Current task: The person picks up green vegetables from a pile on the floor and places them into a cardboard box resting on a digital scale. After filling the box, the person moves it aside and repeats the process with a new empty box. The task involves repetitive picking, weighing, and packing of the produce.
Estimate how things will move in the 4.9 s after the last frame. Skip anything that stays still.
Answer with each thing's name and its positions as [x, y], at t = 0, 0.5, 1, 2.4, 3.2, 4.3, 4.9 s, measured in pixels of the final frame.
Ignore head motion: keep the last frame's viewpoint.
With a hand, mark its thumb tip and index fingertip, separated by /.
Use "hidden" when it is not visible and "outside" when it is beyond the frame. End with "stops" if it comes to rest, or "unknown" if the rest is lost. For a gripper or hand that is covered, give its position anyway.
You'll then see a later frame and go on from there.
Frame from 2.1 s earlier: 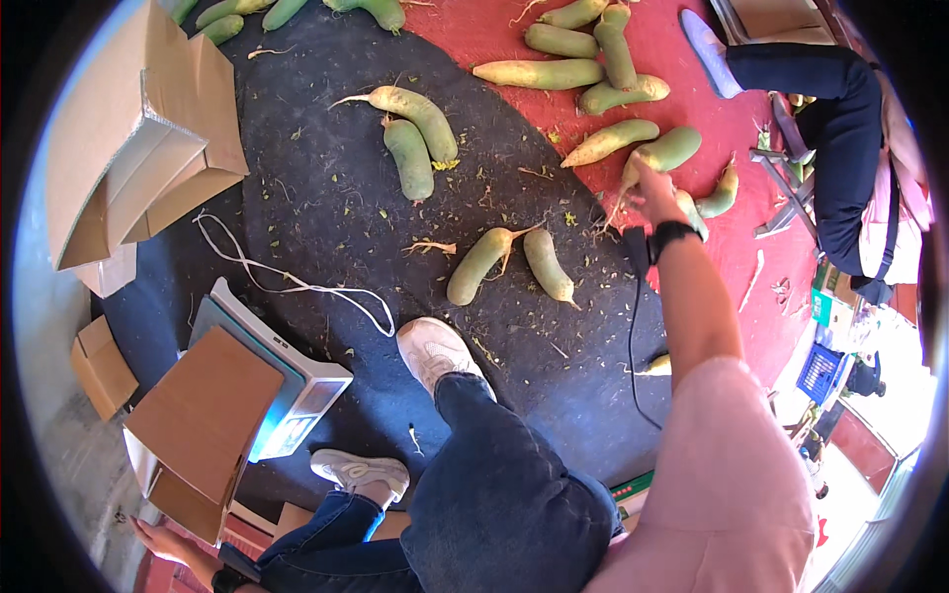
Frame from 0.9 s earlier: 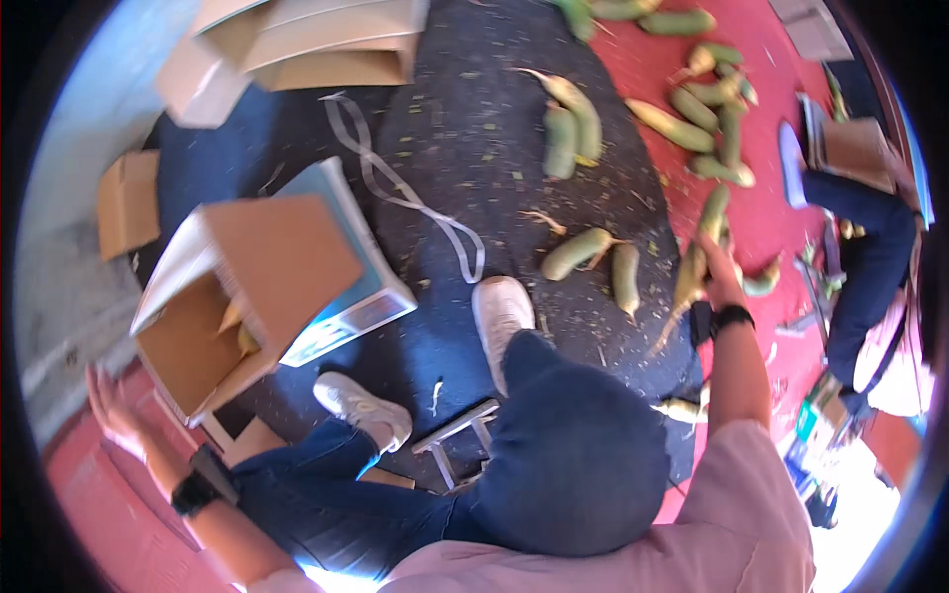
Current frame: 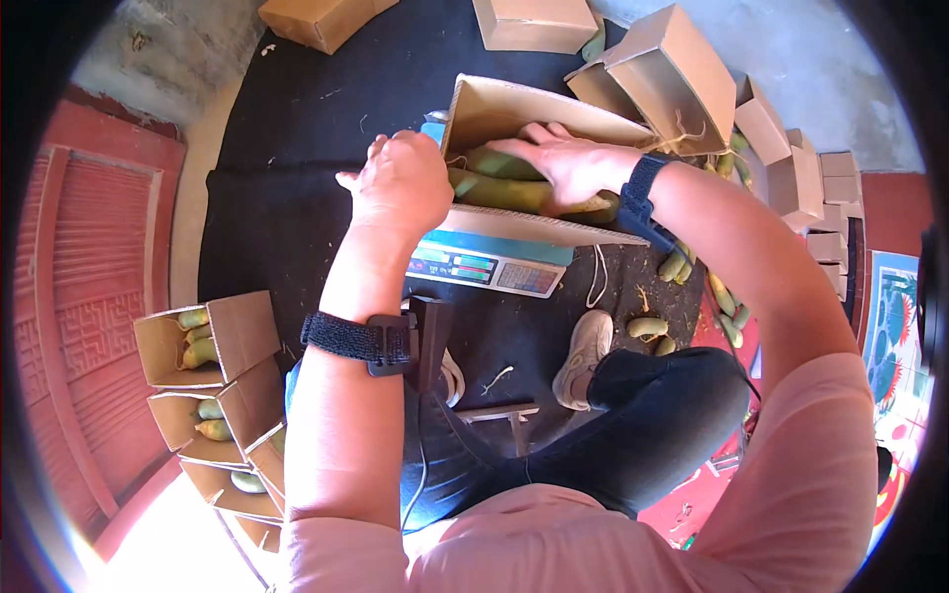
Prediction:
open cardboard box: [541, 163] [533, 171] [525, 181] [537, 174] stops
thick green radish: [512, 163] [514, 160] [507, 162] [552, 163] stops
short green radish: [647, 326] [647, 326] [647, 326] [647, 326] [711, 266] [530, 179] [530, 179]
left hand: [432, 174]/[416, 160] [421, 171]/[421, 159] [433, 160]/[413, 160] [358, 104]/[328, 82] [392, 78]/[366, 59] [394, 47]/[371, 35] [303, 20]/[307, 1]
right hand: [551, 215]/[501, 142] [556, 165]/[553, 142] [566, 168]/[572, 148] [673, 391]/[677, 385] [693, 276]/[708, 262] [726, 197]/[722, 152] [754, 289]/[755, 251]

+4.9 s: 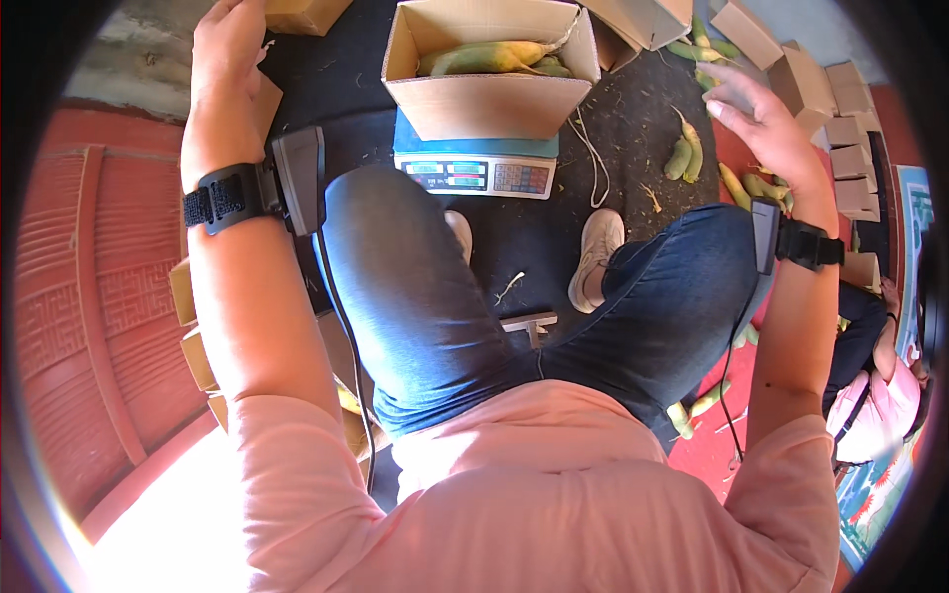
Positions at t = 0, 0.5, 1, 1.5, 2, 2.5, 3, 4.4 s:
open cardboard box: [489, 67] [495, 62] [390, 107] [296, 270] [327, 260] [344, 265] [317, 288] [333, 379]
thick green radish: [504, 53] [484, 60] [372, 104] [301, 247] hidden hidden hidden hidden
short green radish: [474, 61] [425, 92] [381, 125] [304, 272] hidden hidden hidden hidden
left hand: outside [413, 50]/[391, 63] [322, 175]/[328, 183] [252, 273]/[242, 271] [376, 205]/[351, 213] [357, 245]/[352, 235] [389, 318]/[385, 305] [375, 324]/[367, 322]
right hand: [715, 105]/[702, 70] [583, 50]/[586, 61] [504, 62]/[490, 55] [371, 234]/[374, 219] [529, 27]/[506, 9] unknown

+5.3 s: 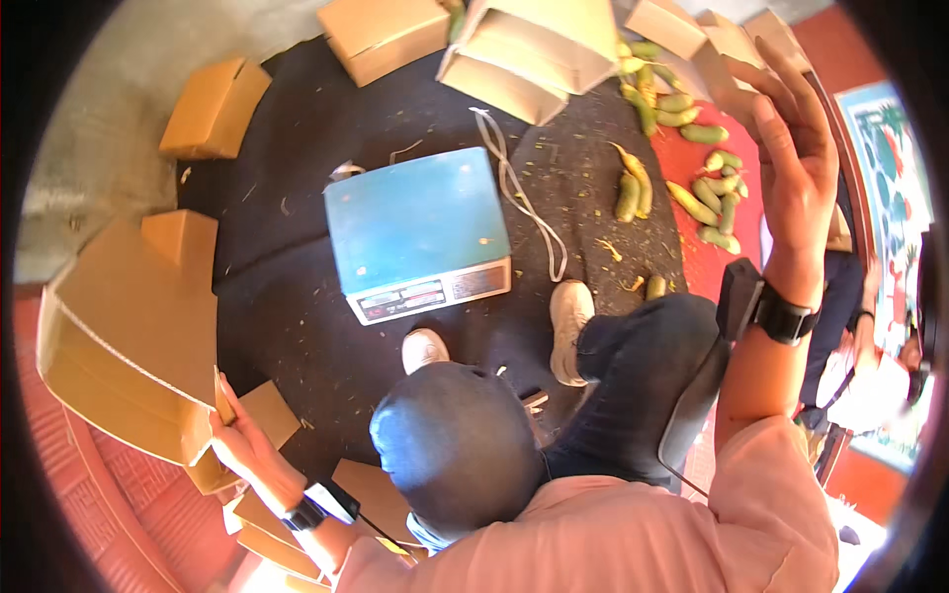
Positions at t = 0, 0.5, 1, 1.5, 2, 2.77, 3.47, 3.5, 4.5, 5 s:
open cardboard box: [136, 348] [425, 182] [365, 219] [351, 229] [340, 246] [396, 215] [426, 206] [433, 205] [422, 218] [432, 222]
long green radish: [728, 213] [728, 213] [728, 213] [732, 214] [701, 223] [694, 200] [438, 232] [442, 234] [423, 238] [451, 241]
long yellowish radish: [692, 205] [692, 205] [692, 205] [692, 205] [692, 205] [718, 194] [409, 192] [416, 195] [445, 206] [457, 211]
left hand: [204, 406]/[199, 387] [311, 257]/[319, 245] [264, 273]/[245, 256] [266, 228]/[249, 218] [259, 253]/[240, 245] [297, 247]/[272, 228] [334, 248]/[329, 218] [337, 248]/[331, 217] [323, 260]/[313, 216] [311, 240]/[278, 201]
right hand: [761, 104]/[756, 52] [742, 296]/[745, 276] [632, 307]/[651, 300] [724, 226]/[747, 230] [695, 242]/[705, 231] [687, 225]/[698, 206] [483, 227]/[439, 206] [485, 228]/[444, 213] [441, 221]/[437, 224] [643, 134]/[652, 108]

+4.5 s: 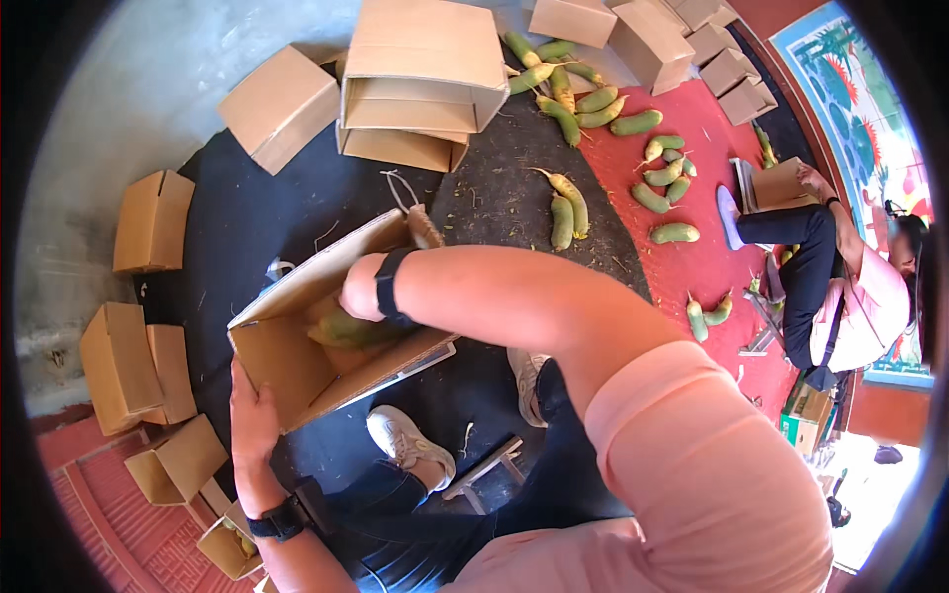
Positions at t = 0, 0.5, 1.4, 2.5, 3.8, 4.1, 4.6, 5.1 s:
open cardboard box: [338, 323] [354, 320] [351, 305] stops
short pale green radish: [616, 315] [616, 315] [616, 315] [616, 315] [671, 259] [668, 238] [309, 378] [349, 300]
long green radish: [356, 329] [382, 325] stops
large green radish with yellow tip: [675, 233] [675, 233] [675, 233] [675, 233] [667, 239] [595, 188] [310, 358] [225, 297]
curved yellow-green radish: [572, 202] [572, 202] [393, 226] [336, 305] stops
stubby green radish: [562, 222] [562, 222] [471, 238] [369, 309] stops
left hand: [261, 384]/[243, 343] [246, 368]/[210, 337] [255, 356]/[226, 336] [237, 361]/[222, 349] [183, 338]/[186, 345] [215, 339]/[194, 329] [288, 372]/[266, 332] [226, 369]/[182, 336]
right hand: [368, 309]/[367, 309] [560, 158]/[565, 125] [502, 276]/[397, 179] [630, 187]/[616, 144] [672, 255]/[666, 256] [683, 249]/[648, 210] [359, 272]/[314, 286] [373, 315]/[372, 252]

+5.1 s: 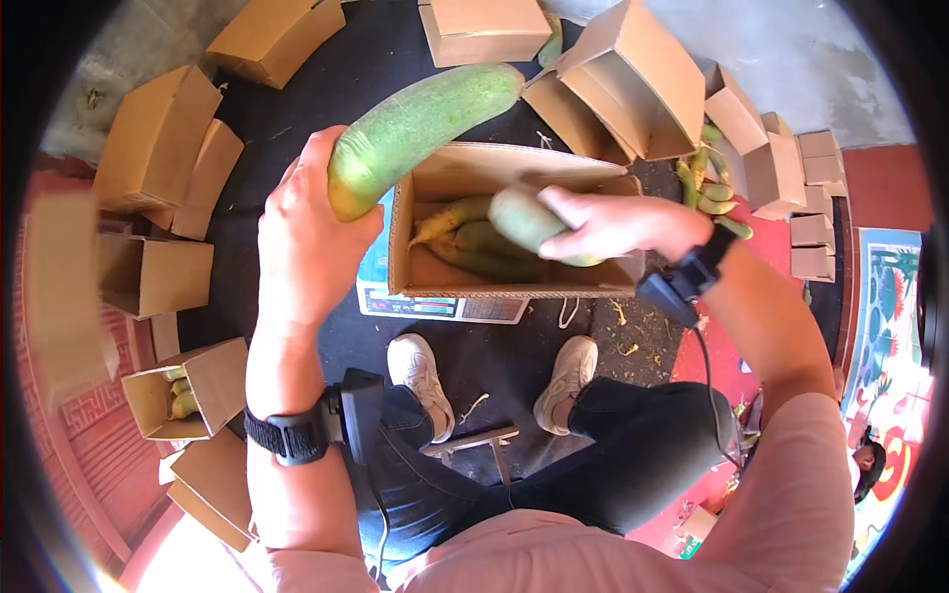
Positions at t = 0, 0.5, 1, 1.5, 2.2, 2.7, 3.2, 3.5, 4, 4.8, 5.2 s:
open cardboard box: [512, 219] [512, 219] [512, 219] [513, 249] [494, 224] [494, 224] [494, 224] [494, 224] [494, 224] [477, 237] [508, 229]
short pale green radish: [537, 224] [456, 264] [456, 266] hidden hidden hidden hidden hidden hidden hidden hidden
large green radish with yellow tip: [420, 130] [454, 143] [467, 206] [484, 275] [445, 268] [498, 265] stops
green radish with pale root end: [632, 491] [632, 491] [632, 491] [632, 491] [632, 491] [632, 491] [632, 491] [615, 494] [648, 516] [692, 425] [759, 317]
slender green radish: [662, 469] [662, 469] [662, 469] [662, 469] [662, 469] [662, 469] [662, 469] [662, 469] [662, 469] [671, 436] [730, 320]
left hand: [373, 202]/[346, 128] [399, 202]/[381, 136] [405, 221]/[395, 114] [396, 241]/[386, 218] [381, 229]/[386, 210] [315, 184]/[300, 194] [263, 132]/[233, 138] [244, 116]/[225, 132] [228, 112]/[209, 130] [320, 171]/[296, 180] [383, 194]/[364, 201]
right hand: [546, 252]/[552, 196] [504, 290]/[501, 271] [525, 246]/[514, 191] [528, 295]/[515, 246] [473, 262]/[465, 262] [682, 323]/[689, 310] [624, 473]/[630, 481] [611, 485]/[597, 495] [640, 501]/[632, 512] [673, 446]/[671, 442] [752, 373]/[751, 332]

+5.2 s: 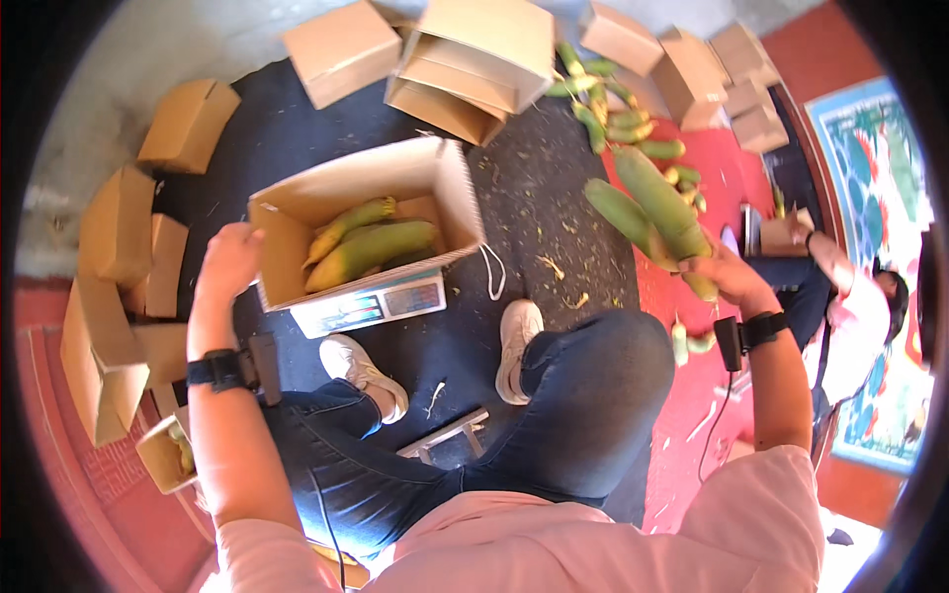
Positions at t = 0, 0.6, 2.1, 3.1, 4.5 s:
green radish with pale root end: [661, 205] [341, 199] [352, 222] stops
slender green radish: [629, 221] [331, 230] [333, 211] stops
curved green radish with long root: [590, 126] [590, 126] [590, 126] [590, 126] [577, 211]
left hand: [258, 229]/[252, 240] [267, 247]/[267, 264] [218, 232]/[219, 234] [167, 227]/[176, 237] [125, 289]/[138, 287]
right hand: [684, 270]/[674, 229] [412, 220]/[399, 161] [613, 179]/[604, 151] [630, 290]/[632, 276] [566, 235]/[577, 240]

